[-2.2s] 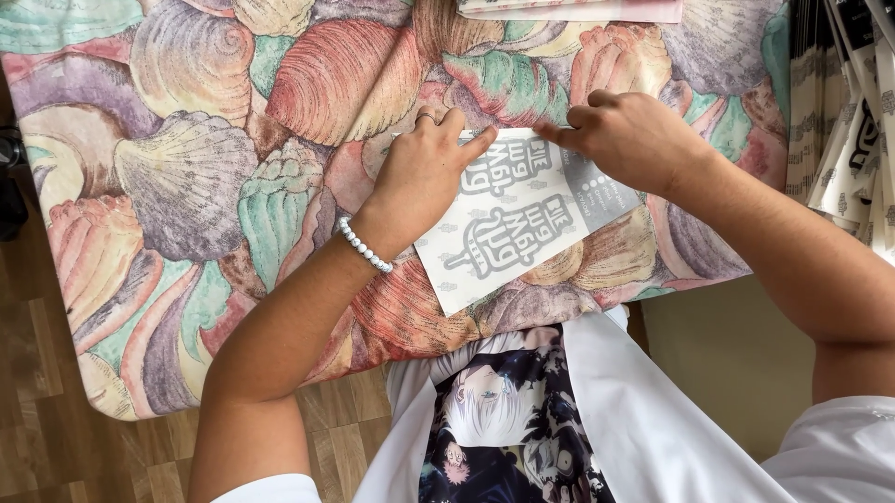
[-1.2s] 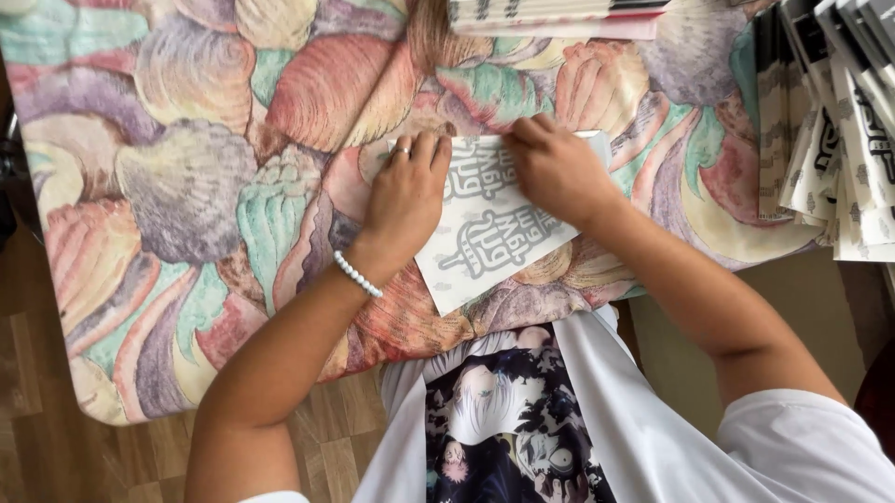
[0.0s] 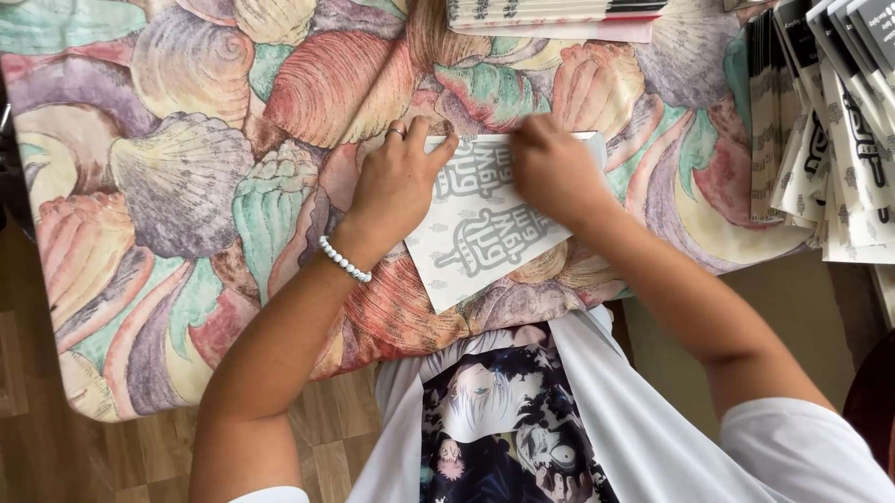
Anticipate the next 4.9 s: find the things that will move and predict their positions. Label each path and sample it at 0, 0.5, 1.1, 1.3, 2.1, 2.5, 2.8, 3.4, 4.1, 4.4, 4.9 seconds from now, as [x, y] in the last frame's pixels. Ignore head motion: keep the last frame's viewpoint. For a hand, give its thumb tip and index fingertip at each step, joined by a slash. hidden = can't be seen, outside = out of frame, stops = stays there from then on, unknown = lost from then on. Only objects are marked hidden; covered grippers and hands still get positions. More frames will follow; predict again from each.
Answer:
printed shawarma paper wrapper: [492, 210] [491, 212] [528, 161] [518, 74] [534, 157] [487, 139] [509, 157] [517, 166] stops
left hand: [424, 162]/[447, 147] [437, 161]/[437, 143] [496, 119]/[482, 115] [460, 80]/[454, 55] [428, 151]/[418, 121] [400, 145]/[406, 138] [416, 173]/[425, 167] [425, 217]/[433, 213] [429, 218]/[435, 216] [429, 217]/[435, 218] [417, 212]/[429, 210]
right hand: [519, 152]/[517, 156] [590, 146]/[584, 148] [627, 122]/[684, 61] [556, 101]/[613, 16] [511, 111]/[510, 96] [473, 158]/[479, 158] [482, 233]/[475, 222] [477, 213]/[477, 211] [490, 205]/[487, 207] [497, 206]/[494, 207] [537, 199]/[535, 200]

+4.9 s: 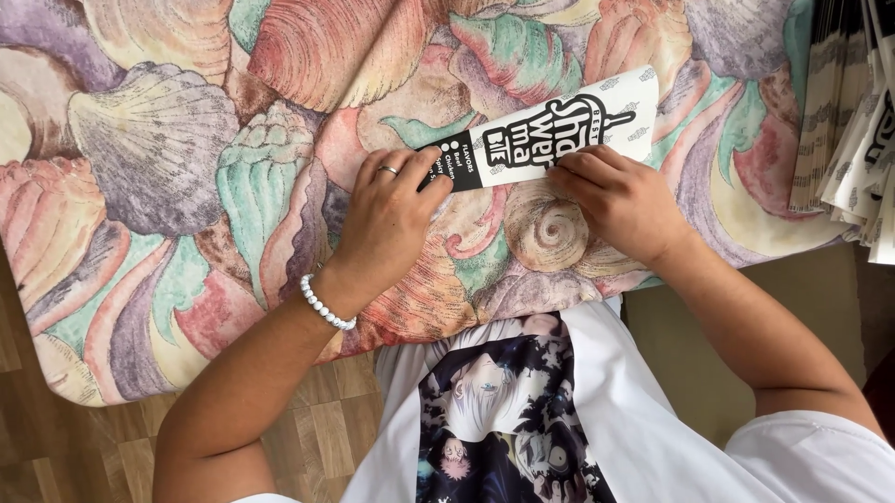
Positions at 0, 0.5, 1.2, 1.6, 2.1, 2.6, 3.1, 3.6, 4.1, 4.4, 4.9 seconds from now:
left hand: [428, 189]/[441, 187] [432, 191]/[439, 190] [434, 191]/[441, 187] [434, 190]/[443, 182] [442, 195]/[447, 184] [432, 191]/[455, 185] [450, 224]/[479, 183] [423, 196]/[462, 187] [439, 191]/[466, 181] [452, 197]/[488, 186] [450, 207]/[504, 175]
right hand: [564, 178]/[561, 178] [568, 175]/[565, 176] [612, 167]/[604, 166] [613, 165]/[604, 162] [458, 150]/[468, 152] [652, 53]/[642, 80] [581, 173]/[566, 170] [622, 170]/[606, 171] [603, 152]/[573, 130] [508, 138]/[491, 135] [576, 168]/[562, 150]

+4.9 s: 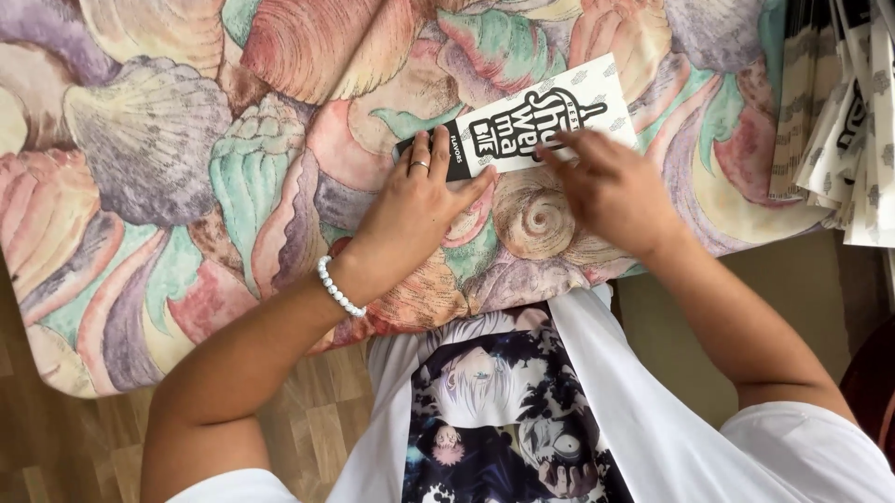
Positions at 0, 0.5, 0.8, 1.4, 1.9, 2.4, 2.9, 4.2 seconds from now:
printed shawarma paper wrapper: [520, 127] [523, 135] [544, 135] [532, 149] [551, 151] [621, 217] outside outside
left hand: [439, 204]/[491, 172] [451, 149]/[440, 127] [465, 142]/[466, 135] [418, 150]/[422, 150] [433, 138]/[435, 149] [527, 192]/[519, 207] outside outside
right hand: [559, 163]/[545, 146] [587, 181]/[580, 177] [586, 179]/[577, 163] [712, 150]/[732, 127] [790, 146]/[791, 153] [633, 210]/[667, 224] outside outside

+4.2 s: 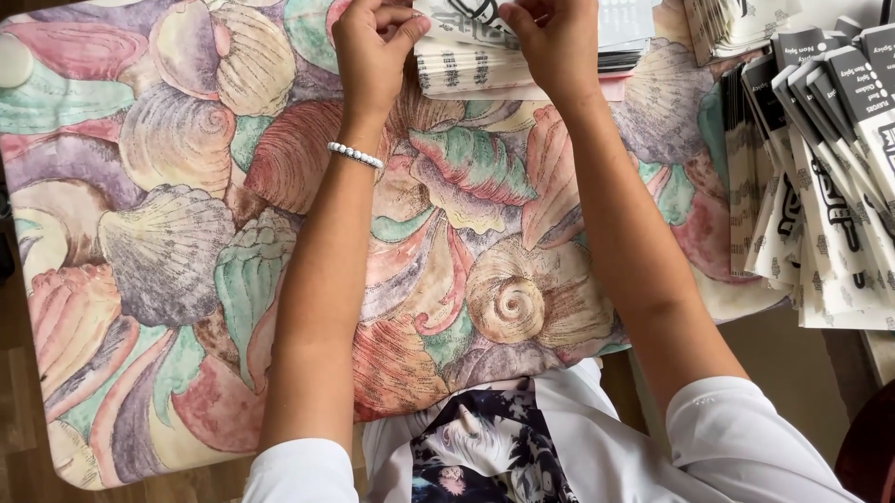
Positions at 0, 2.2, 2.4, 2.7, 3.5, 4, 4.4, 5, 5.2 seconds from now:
printed shawarma paper wrapper: hidden hidden hidden hidden [530, 19] [533, 24] [527, 10] [480, 105] [467, 120]
right hand: [506, 8]/[521, 16] outside outside outside [497, 75]/outside [492, 62]/outside unknown

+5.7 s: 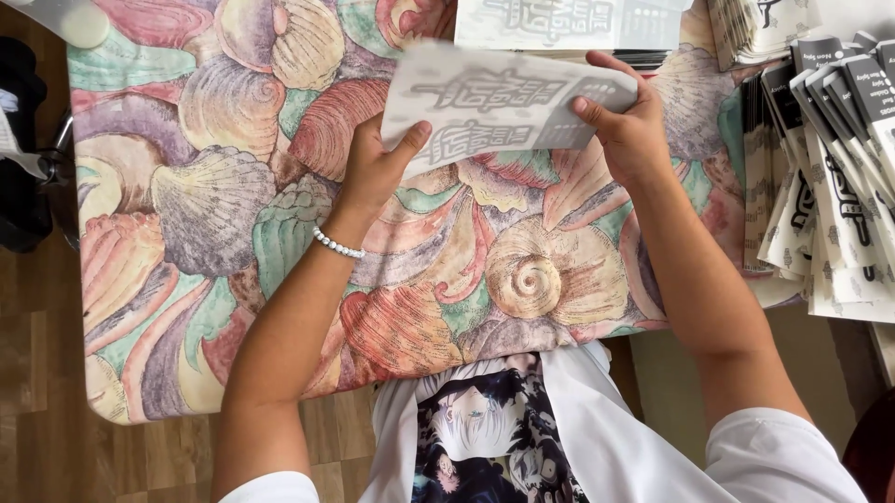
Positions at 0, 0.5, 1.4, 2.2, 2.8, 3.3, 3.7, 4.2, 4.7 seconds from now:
printed shawarma paper wrapper: [501, 109] [500, 98] [502, 98] [484, 93] [501, 255] [494, 257] stops
left hand: [430, 127]/[431, 106] [433, 126]/[427, 104] [429, 127]/[427, 111] [427, 127]/[428, 109] [401, 185]/[390, 164] [421, 190]/[423, 188] [412, 193]/[413, 197] [414, 191]/[418, 203] [399, 194]/[401, 206]

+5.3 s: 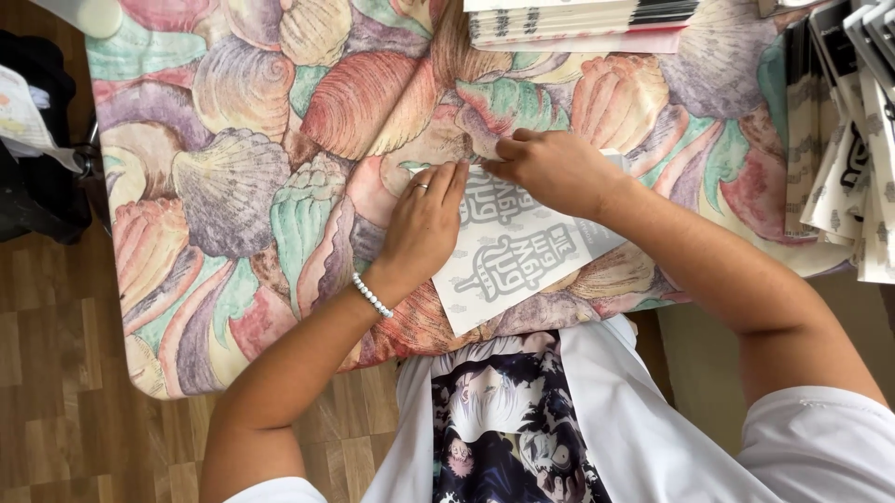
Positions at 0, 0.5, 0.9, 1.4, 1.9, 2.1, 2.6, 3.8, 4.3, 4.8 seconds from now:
left hand: [452, 199]/[467, 163] [453, 201]/[466, 166] [455, 202]/[468, 166] [457, 203]/[486, 165] [459, 195]/[496, 164] [460, 194]/[498, 167] [465, 190]/[502, 167] [446, 188]/[475, 171] [468, 180]/[480, 171] [525, 181]/[524, 165]
right hand: [512, 169]/[502, 174] [597, 150]/[585, 159] [588, 159]/[570, 158] [584, 170]/[558, 168] [586, 172]/[541, 165] [586, 172]/[550, 166] [611, 170]/[613, 177] [530, 183]/[525, 180] [613, 177]/[608, 174] [643, 160]/[689, 110]

